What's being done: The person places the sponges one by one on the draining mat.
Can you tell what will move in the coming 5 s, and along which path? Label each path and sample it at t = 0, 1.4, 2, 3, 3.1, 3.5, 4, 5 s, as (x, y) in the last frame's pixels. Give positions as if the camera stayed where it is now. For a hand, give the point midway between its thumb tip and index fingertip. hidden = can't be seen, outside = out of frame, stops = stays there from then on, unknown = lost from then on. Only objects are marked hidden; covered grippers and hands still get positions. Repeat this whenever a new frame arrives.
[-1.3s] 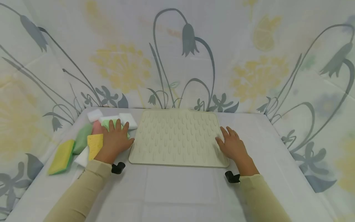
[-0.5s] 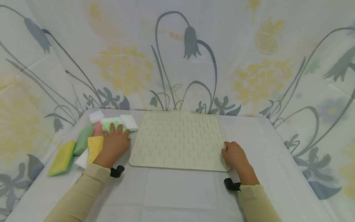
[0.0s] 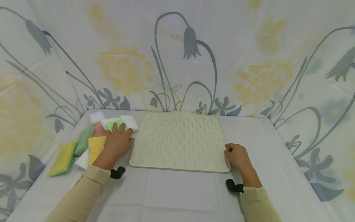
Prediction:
light green cellulose sponge: (119, 128) (155, 122) (169, 120) (193, 120) (195, 120) (201, 121) (204, 123) (211, 125)
left hand: (134, 135) (167, 128) (179, 125) (201, 127) (203, 127) (209, 128) (212, 130) (218, 132)

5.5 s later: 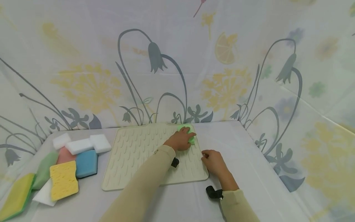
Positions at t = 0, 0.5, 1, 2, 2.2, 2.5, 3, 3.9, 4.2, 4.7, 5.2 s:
left hand: (195, 138) (192, 137) (186, 137) (165, 139) (160, 140) (152, 142) (138, 146) (108, 156) (97, 161) (87, 171) (81, 176)

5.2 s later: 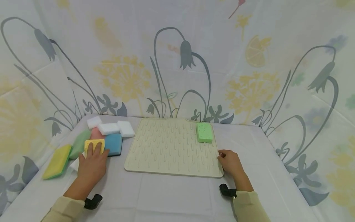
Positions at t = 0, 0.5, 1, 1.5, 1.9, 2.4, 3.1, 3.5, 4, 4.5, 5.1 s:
yellow wavy-edged sponge: (94, 153) (97, 152) (106, 149) (118, 148) (128, 147) (140, 147) (154, 147) (162, 147) (169, 148) (175, 149) (182, 149)
left hand: (109, 156) (111, 157) (117, 155) (128, 154) (138, 152) (149, 151) (163, 151) (170, 151) (177, 153) (183, 153) (190, 153)

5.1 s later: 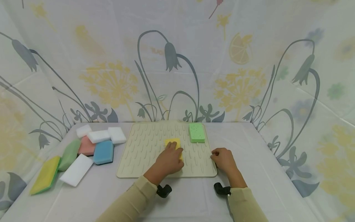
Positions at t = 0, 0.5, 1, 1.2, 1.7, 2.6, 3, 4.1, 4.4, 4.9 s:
yellow wavy-edged sponge: (174, 150) (182, 151) (188, 151) (191, 151) (197, 151) (201, 152) stops
left hand: (183, 154) (190, 155) (197, 156) (200, 156) (206, 156) (210, 158) (211, 157) (202, 155) (195, 153) (181, 152)

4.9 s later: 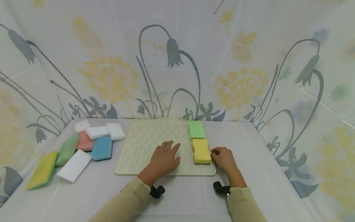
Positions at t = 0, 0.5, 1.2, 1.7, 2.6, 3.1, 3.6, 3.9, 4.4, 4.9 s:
left hand: (181, 150) (167, 149) (148, 147) (137, 145) (120, 148) (114, 149) stops

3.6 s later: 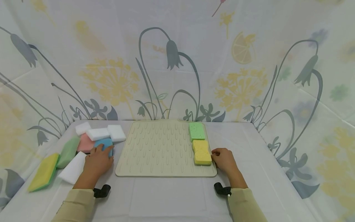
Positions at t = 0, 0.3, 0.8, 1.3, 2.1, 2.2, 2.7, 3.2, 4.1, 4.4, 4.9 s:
blue scouring sponge: (103, 149) (103, 149) (104, 148) (105, 147) (112, 143) (114, 142) (124, 138) (134, 137) (149, 134) (151, 134) (159, 133)
left hand: (115, 152) (115, 152) (114, 151) (116, 150) (121, 146) (123, 145) (132, 141) (143, 139) (158, 137) (160, 137) (167, 136)

